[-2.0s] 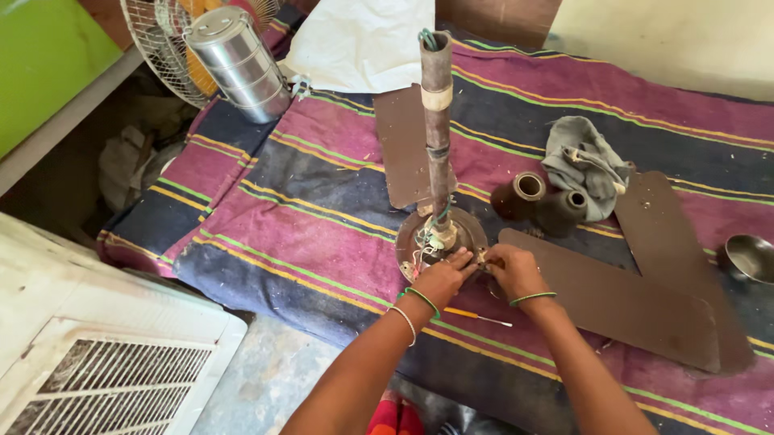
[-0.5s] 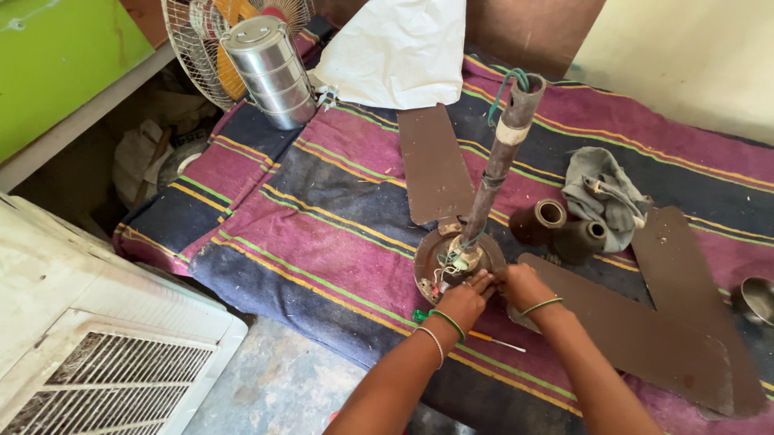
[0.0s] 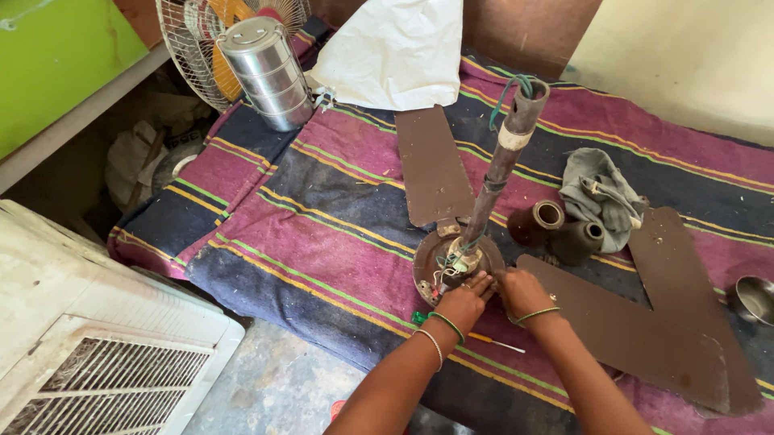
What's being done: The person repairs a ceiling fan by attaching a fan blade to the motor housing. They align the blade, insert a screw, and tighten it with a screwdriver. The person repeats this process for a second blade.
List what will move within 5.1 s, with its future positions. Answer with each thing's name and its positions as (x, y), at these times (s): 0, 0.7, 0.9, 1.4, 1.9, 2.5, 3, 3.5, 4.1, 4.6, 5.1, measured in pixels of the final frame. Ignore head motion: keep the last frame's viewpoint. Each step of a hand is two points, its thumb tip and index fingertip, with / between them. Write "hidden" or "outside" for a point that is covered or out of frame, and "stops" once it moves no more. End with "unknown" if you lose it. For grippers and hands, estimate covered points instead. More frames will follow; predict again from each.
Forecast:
right hand: (498, 286)/(497, 282) (494, 280)/(510, 279) (499, 295)/(497, 277) (501, 287)/(502, 279) (507, 274)/(506, 265) (505, 278)/(506, 269) (507, 288)/(501, 271) (495, 273)/(500, 270) (505, 279)/(509, 266) stops

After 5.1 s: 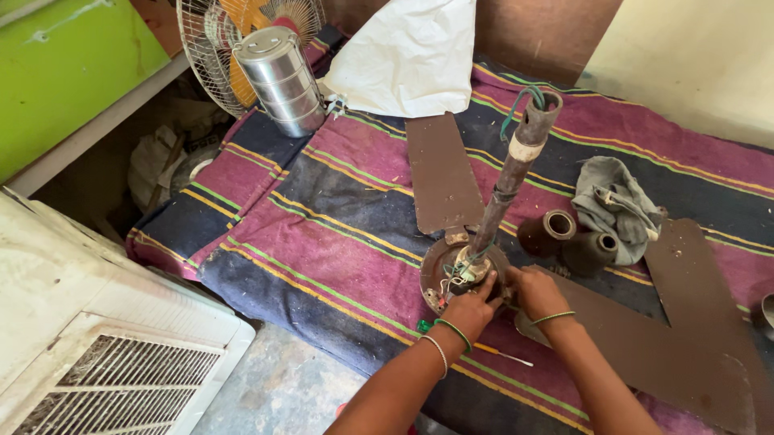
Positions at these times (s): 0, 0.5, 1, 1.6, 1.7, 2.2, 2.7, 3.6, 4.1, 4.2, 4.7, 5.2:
left hand: (482, 311)/(500, 298) (481, 314)/(501, 298) (482, 316)/(501, 299) (482, 316)/(501, 299) (482, 317)/(501, 299) (492, 312)/(508, 289) (497, 311)/(507, 288) (491, 323)/(490, 323) (493, 318)/(495, 309) (494, 319)/(493, 315) (494, 318)/(492, 319) (491, 316)/(498, 304)
right hand: (515, 290)/(513, 281) (515, 292)/(508, 278) (511, 292)/(515, 283) (516, 295)/(511, 282) (509, 292)/(509, 287) (508, 276)/(514, 285) (517, 292)/(512, 284) (506, 278)/(515, 285) (521, 294)/(511, 282) (518, 292)/(508, 282) (507, 287)/(509, 284) (524, 299)/(528, 312)

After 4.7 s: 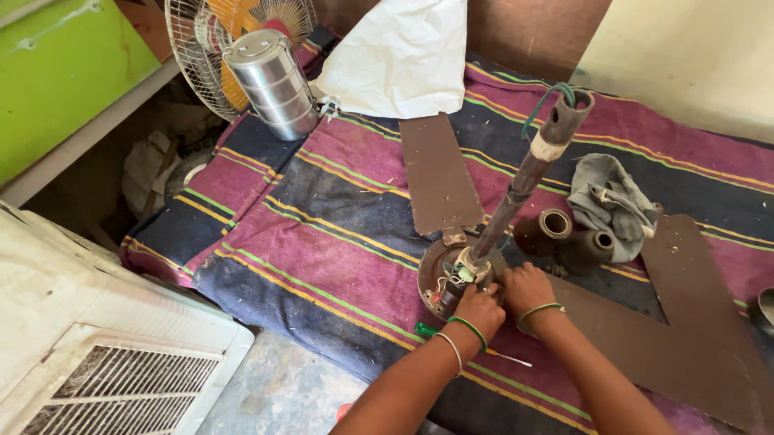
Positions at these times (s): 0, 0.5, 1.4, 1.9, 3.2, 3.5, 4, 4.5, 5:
left hand: (494, 317)/(492, 318) (491, 315)/(498, 303) (485, 308)/(502, 292) (486, 310)/(506, 292) (477, 317)/(494, 301) (484, 307)/(503, 289) (481, 319)/(500, 301) (483, 333)/(499, 302) (494, 330)/(500, 300)
right hand: (506, 285)/(508, 282) (524, 298)/(528, 310) (518, 323)/(517, 308) (515, 308)/(514, 296) (506, 295)/(507, 292) (503, 298)/(508, 294) (535, 333)/(535, 330) (529, 333)/(528, 332) (540, 325)/(538, 324)

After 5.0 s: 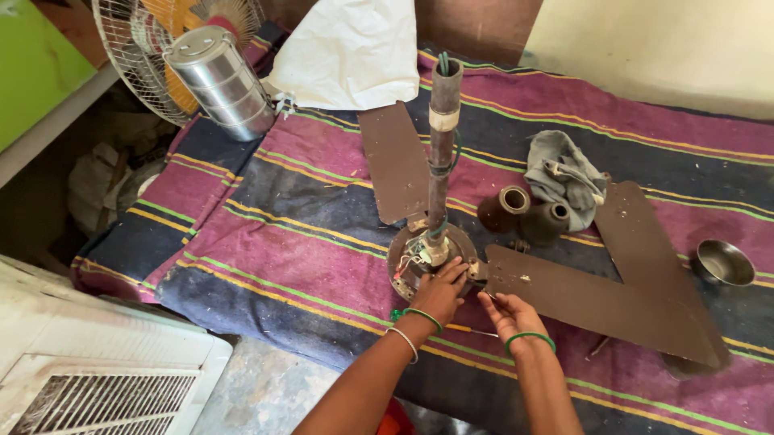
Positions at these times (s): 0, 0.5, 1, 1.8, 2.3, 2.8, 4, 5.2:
left hand: (462, 304)/(465, 274) (468, 308)/(467, 275) (464, 297)/(463, 274) (476, 276)/(467, 270) (475, 272)/(466, 268) (478, 275)/(467, 268) (474, 277)/(465, 266) (471, 288)/(469, 270)
right hand: (505, 294)/(504, 293) (504, 293)/(500, 294) (502, 293)/(497, 293) (502, 294)/(497, 292) (502, 291)/(498, 290) (502, 290)/(497, 289) (501, 291)/(497, 288) (489, 272)/(486, 264)

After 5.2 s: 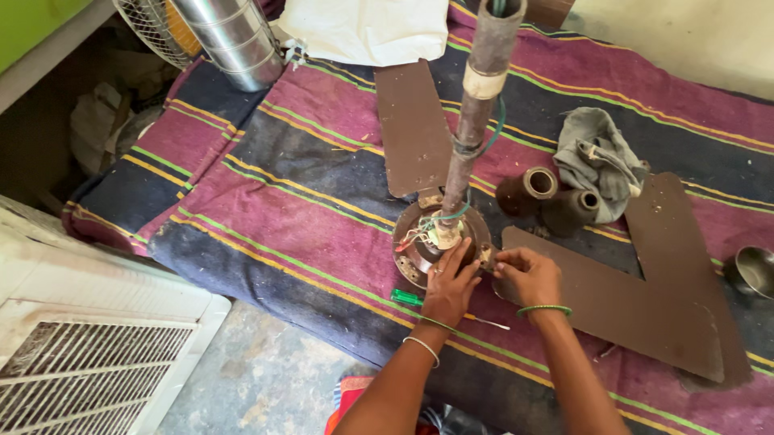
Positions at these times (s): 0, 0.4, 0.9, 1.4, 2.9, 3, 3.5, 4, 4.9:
brown fan blade: (608, 303) (611, 301) (615, 303) (620, 310) stops
left hand: (479, 280)/(479, 261) (479, 280)/(478, 260) (477, 284)/(479, 264) (467, 295)/(483, 267) (465, 292)/(479, 271) (464, 293)/(479, 272) (462, 294)/(481, 270) (464, 292)/(480, 272) (455, 295)/(477, 271)
right hand: (500, 265)/(498, 255) (488, 263)/(486, 252) (487, 262)/(484, 259) (487, 265)/(484, 257) (492, 267)/(489, 259) (490, 266)/(488, 258) (486, 262)/(493, 257) (491, 268)/(487, 263) (463, 313)/(465, 312)

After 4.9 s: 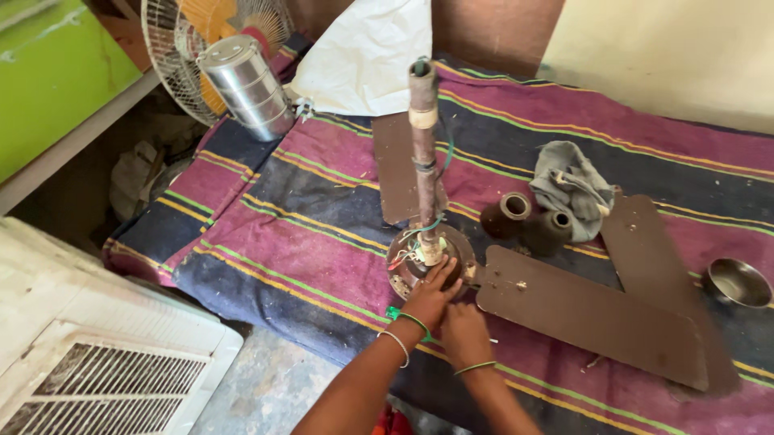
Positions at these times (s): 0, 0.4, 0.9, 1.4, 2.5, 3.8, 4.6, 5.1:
green-handled screwdriver: (394, 313) (483, 342) (445, 302) (487, 249) (492, 242) (490, 241) stops
left hand: (443, 305)/(461, 282) (438, 307)/(455, 291) (427, 291)/(430, 277) (486, 237)/(485, 208) (482, 259)/(484, 253) (481, 262)/(481, 255) (480, 263)/(475, 253) (476, 259)/(476, 254)
right hand: (449, 318)/(450, 319) (436, 333)/(438, 317) (456, 309)/(455, 301) (476, 248)/(487, 219) (482, 238)/(506, 230) (481, 236)/(504, 230) (471, 235)/(492, 225) (471, 233)/(496, 224)

